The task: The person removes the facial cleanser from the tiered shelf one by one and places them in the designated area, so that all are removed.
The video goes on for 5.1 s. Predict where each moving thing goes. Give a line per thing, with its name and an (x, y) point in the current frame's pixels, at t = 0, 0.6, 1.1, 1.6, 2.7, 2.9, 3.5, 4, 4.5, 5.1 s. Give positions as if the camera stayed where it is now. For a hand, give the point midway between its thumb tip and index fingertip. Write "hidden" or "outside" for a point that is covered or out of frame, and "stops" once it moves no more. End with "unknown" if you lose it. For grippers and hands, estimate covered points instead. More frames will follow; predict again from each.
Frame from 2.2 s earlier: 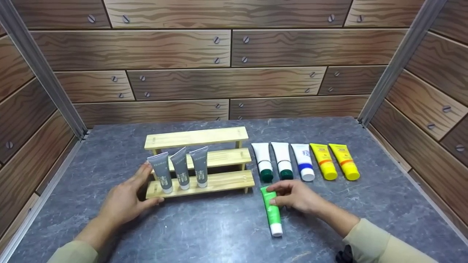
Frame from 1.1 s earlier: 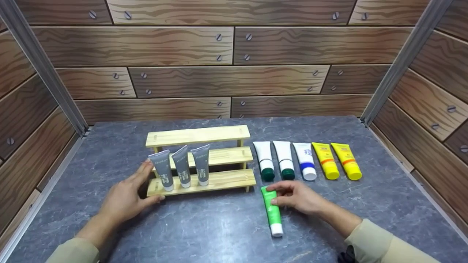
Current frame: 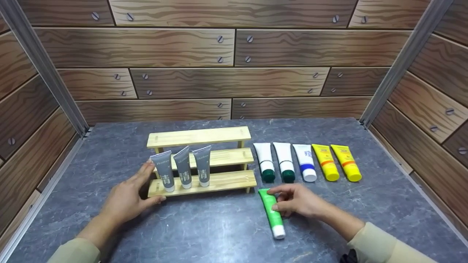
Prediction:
gray tube with white cap: (203, 166) (203, 166) (203, 166) (203, 166) (203, 166) (203, 167) (202, 167) (217, 174) (245, 177) (276, 179)
right hand: (275, 201) (275, 201) (277, 195) (263, 177) (210, 159) (208, 160) (209, 157) (223, 158) (251, 158) (280, 162)

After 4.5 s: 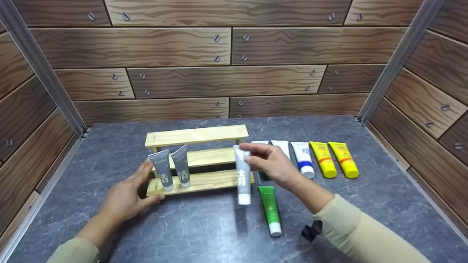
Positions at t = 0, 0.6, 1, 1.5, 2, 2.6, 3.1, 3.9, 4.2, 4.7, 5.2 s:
gray tube with white cap: (244, 175) (274, 177) (289, 188) (298, 196) (298, 199) (293, 209) (292, 210) (290, 208) stops
right hand: (249, 156) (277, 159) (290, 170) (299, 178) (298, 181) (294, 191) (293, 192) (292, 193) (292, 194) (293, 194) (297, 192)

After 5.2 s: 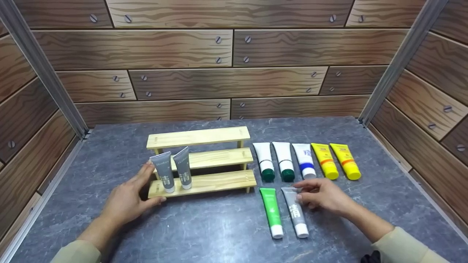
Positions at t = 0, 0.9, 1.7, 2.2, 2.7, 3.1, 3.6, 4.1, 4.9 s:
gray tube with white cap: (184, 168) (184, 168) (184, 168) (184, 168) (184, 168) (183, 168) (195, 170) (223, 167) (286, 169)
right hand: (299, 194) (273, 163) (218, 147) (195, 148) (189, 159) (190, 167) (202, 160) (227, 157) (287, 158)

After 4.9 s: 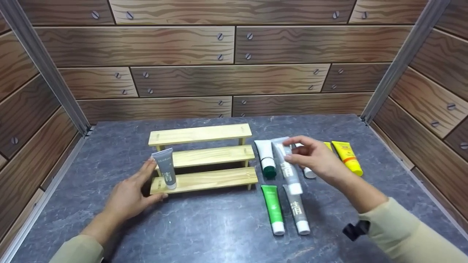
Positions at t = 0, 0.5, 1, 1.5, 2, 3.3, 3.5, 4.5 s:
gray tube with white cap: (287, 166) (308, 181) (320, 195) (322, 204) (321, 206) stops
right hand: (289, 155) (308, 168) (320, 181) (321, 188) (320, 191) (318, 193) stops

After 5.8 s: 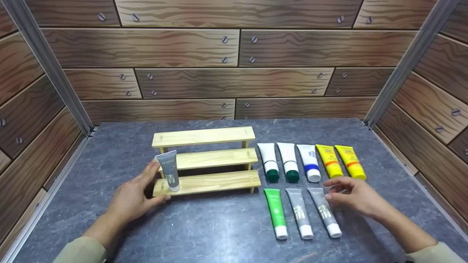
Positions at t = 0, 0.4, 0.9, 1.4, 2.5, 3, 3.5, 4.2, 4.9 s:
gray tube with white cap: (170, 171) (170, 171) (170, 171) (170, 171) (170, 171) (177, 175) (192, 174) (239, 165) (301, 165)
right hand: (328, 193) (307, 177) (261, 163) (209, 158) (175, 174) (182, 171) (196, 168) (241, 157) (302, 158)

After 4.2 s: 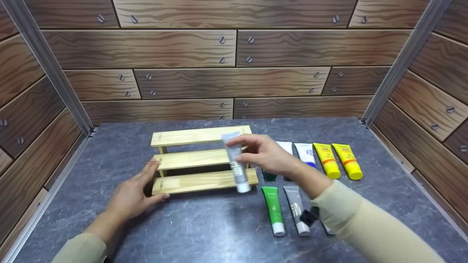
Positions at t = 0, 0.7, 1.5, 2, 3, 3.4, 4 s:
gray tube with white cap: (237, 163) (298, 163) (330, 179) (339, 190) (344, 207) stops
right hand: (238, 155) (298, 155) (327, 168) (335, 177) (338, 193) stops

